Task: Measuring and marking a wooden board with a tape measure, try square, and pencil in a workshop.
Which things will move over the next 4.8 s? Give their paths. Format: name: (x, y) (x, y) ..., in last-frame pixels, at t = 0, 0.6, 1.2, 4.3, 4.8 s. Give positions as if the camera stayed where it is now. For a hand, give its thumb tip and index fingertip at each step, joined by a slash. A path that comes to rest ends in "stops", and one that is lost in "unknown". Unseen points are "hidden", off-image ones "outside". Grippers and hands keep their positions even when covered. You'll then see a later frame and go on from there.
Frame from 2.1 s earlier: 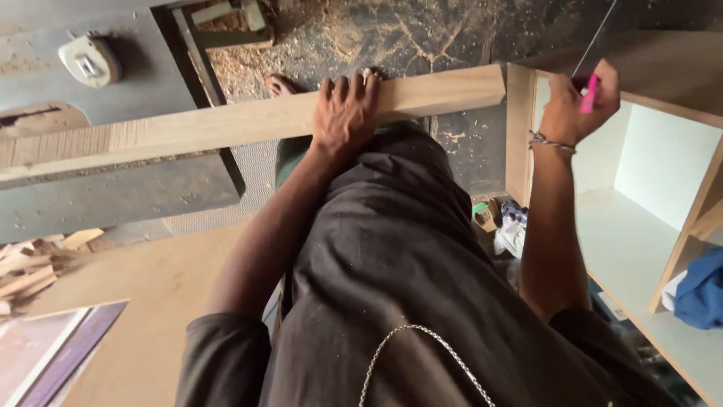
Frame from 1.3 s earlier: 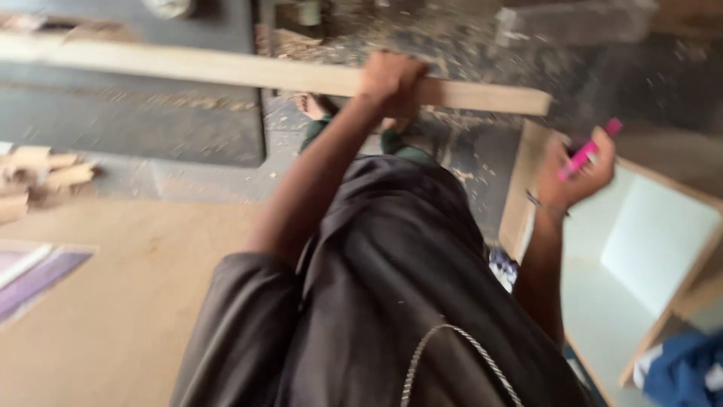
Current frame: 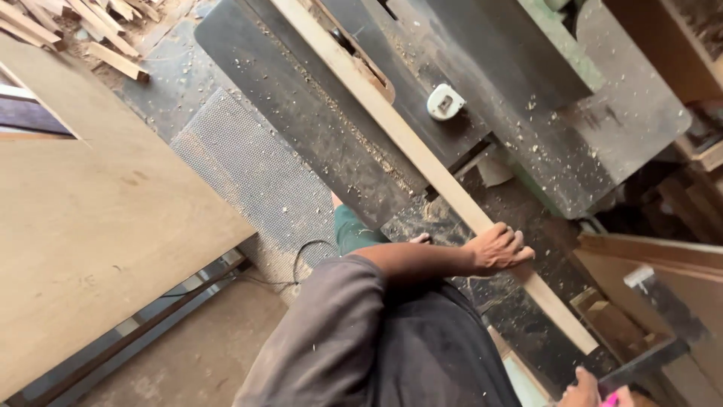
long wooden board: (407, 141) (406, 171) (405, 174) hidden hidden
metal try square: hidden (638, 283) (652, 302) (581, 160) (581, 160)
pink pencil: hidden (614, 362) (614, 378) hidden hidden
left hand: (509, 262)/(521, 252) (474, 273)/(507, 270) (482, 267)/(499, 265) (291, 223)/(288, 223) (304, 203)/(303, 203)

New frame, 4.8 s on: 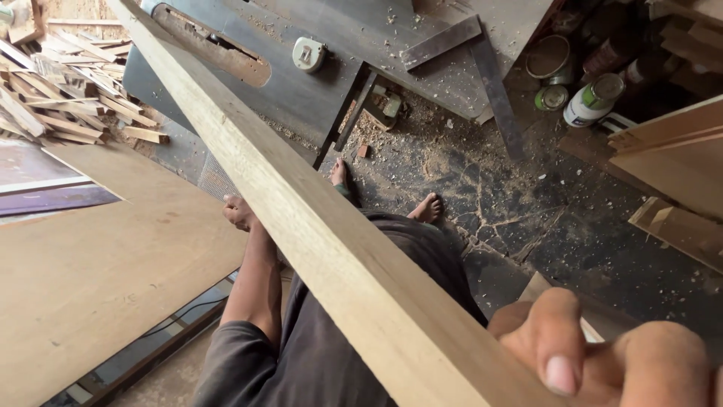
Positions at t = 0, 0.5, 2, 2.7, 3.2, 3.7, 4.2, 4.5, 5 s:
long wooden board: hidden (266, 164) (307, 122) (326, 150) (289, 136) (289, 136) (279, 123) (321, 138) (323, 127)
pink pencil: hidden hidden (547, 248) (527, 262) (377, 180) (328, 158) (447, 196) (455, 199) (596, 261)
left hand: (228, 197)/(236, 198) (223, 194)/(231, 199) (292, 113)/(281, 119) (305, 136)/(287, 134) (290, 148)/(293, 155) (260, 198)/(264, 201) (359, 188)/(351, 138) (389, 199)/(400, 157) (394, 192)/(397, 171)

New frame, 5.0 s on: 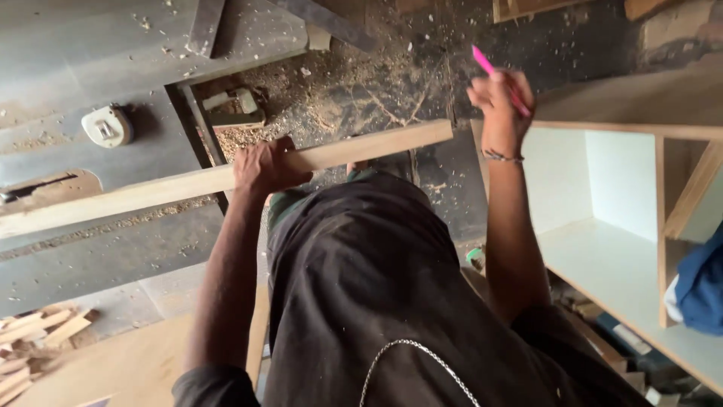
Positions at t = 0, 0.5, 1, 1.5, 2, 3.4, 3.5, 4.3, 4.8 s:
long wooden board: (192, 184) (170, 204) (175, 212) (237, 196) (245, 199) (261, 186) (265, 186) (258, 187) (218, 187)
metal try square: (288, 14) (300, 10) (294, 24) (423, 140) (420, 130) (416, 126) (418, 126) (417, 123) (424, 117)
pink pencil: (499, 79) (382, 21) (380, 70) (461, 193) (464, 200) (526, 176) (525, 171) (491, 149) (474, 143)
left hand: (308, 176)/(294, 156) (310, 184)/(287, 154) (273, 128)/(221, 110) (394, 141)/(389, 110) (397, 125)/(388, 94) (403, 113)/(392, 84) (405, 112)/(395, 82) (403, 113)/(392, 84) (394, 116)/(391, 81)
right hand: (495, 82)/(495, 72) (352, 44)/outside (370, 99)/(370, 74) (436, 204)/(453, 186) (443, 205)/(456, 192) (524, 148)/(518, 144) (522, 144)/(515, 142) (494, 138)/(488, 128) (469, 136)/(466, 131)

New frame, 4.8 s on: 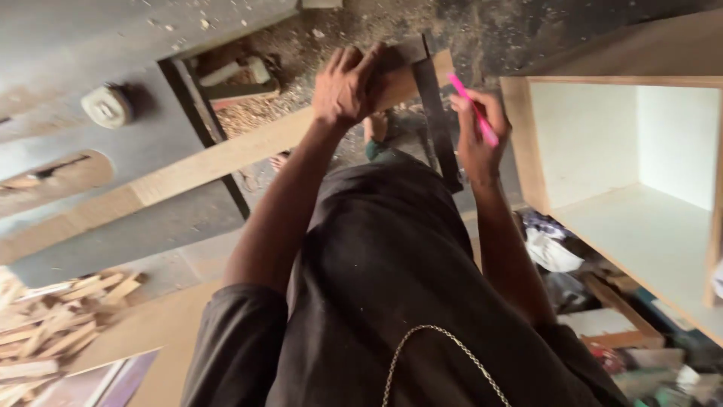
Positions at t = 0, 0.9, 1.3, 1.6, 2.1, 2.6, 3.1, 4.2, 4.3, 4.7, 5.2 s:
long wooden board: (198, 167) (216, 163) (218, 163) (212, 161) (228, 147) (221, 148) (217, 155) (242, 194) stops
metal try square: (424, 79) (423, 84) (422, 86) (417, 72) (503, 57) (452, 72) (427, 81) (428, 52) (426, 51) (427, 59) (427, 57)
pink pencil: (473, 109) (461, 86) (472, 125) (469, 124) (542, 104) (500, 136) (460, 144) (464, 121) (462, 123) stops
left hand: (387, 81)/(381, 39) (390, 79)/(381, 42) (390, 78)/(379, 42) (382, 83)/(364, 36) (359, 122)/(358, 66) (370, 116)/(354, 105) (401, 96)/(391, 57) (407, 98)/(404, 62) stops
right hand: (467, 100)/(465, 95) (451, 80)/(451, 73) (457, 124)/(459, 113) (443, 136)/(461, 115) (504, 111)/(537, 89) (468, 143)/(491, 124) (432, 151)/(454, 132) (457, 117)/(459, 107) (455, 119)/(457, 109) stops

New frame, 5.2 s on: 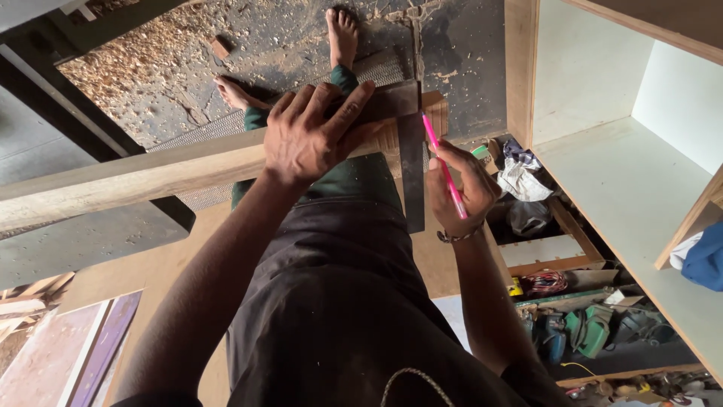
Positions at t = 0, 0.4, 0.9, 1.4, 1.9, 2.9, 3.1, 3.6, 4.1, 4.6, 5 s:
long wooden board: (186, 170) (190, 163) (191, 154) (182, 141) (95, 80) (95, 80) outside outside (102, 141) stops
metal try square: (407, 122) (407, 119) (408, 118) (407, 115) (171, 69) outside outside stops
pink pencil: (444, 165) (446, 169) (450, 193) (438, 189) (291, 168) (101, 9) (21, 111) outside (32, 281) (142, 157) (59, 164)
white tape measure: outside outside outside outside outside outside outside outside (65, 283) (123, 196) (27, 242)
left hand: (377, 130)/(371, 81) (378, 129)/(369, 81) (378, 131)/(369, 84) (366, 138)/(357, 94) (65, 261)/outside outside outside (45, 252)/(0, 250) (14, 340)/outside (93, 276)/(98, 238) outside
right hand: (434, 157)/(440, 146) (436, 160)/(442, 150) (442, 180)/(445, 174) (396, 195)/(435, 176) (272, 178)/(257, 155) (91, 17)/(81, 4) outside outside (86, 297)/(33, 274) (151, 176)/(136, 154) (89, 180)/(79, 167)

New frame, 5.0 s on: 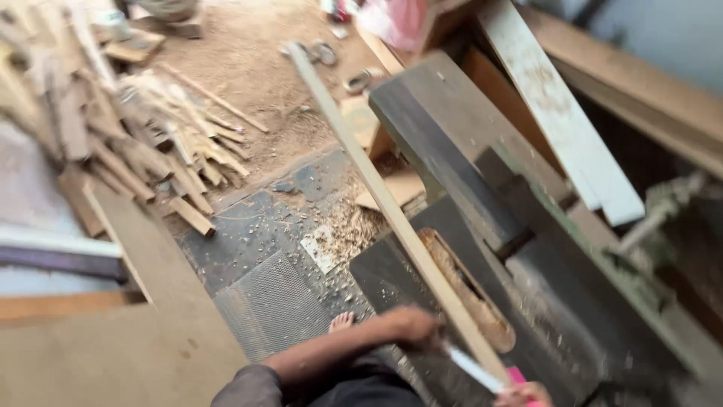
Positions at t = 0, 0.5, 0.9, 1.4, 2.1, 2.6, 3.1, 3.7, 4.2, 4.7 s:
pink pencil: (520, 382) outside outside outside outside outside outside outside outside outside
white tape measure: (435, 337) (425, 272) (478, 334) (494, 374) (509, 386) (512, 388) (513, 389) (513, 389) (513, 389) (415, 244)
left hand: (442, 357)/(439, 336) (421, 274)/(414, 271) (477, 340)/(470, 331) (508, 395)/(499, 380) outside/(512, 394) (517, 400)/(510, 387) (516, 398)/(509, 385) (518, 400)/(508, 389) outside/(514, 392) (385, 219)/(390, 227)
right hand: (520, 402)/(527, 397) outside outside outside outside outside outside outside outside outside

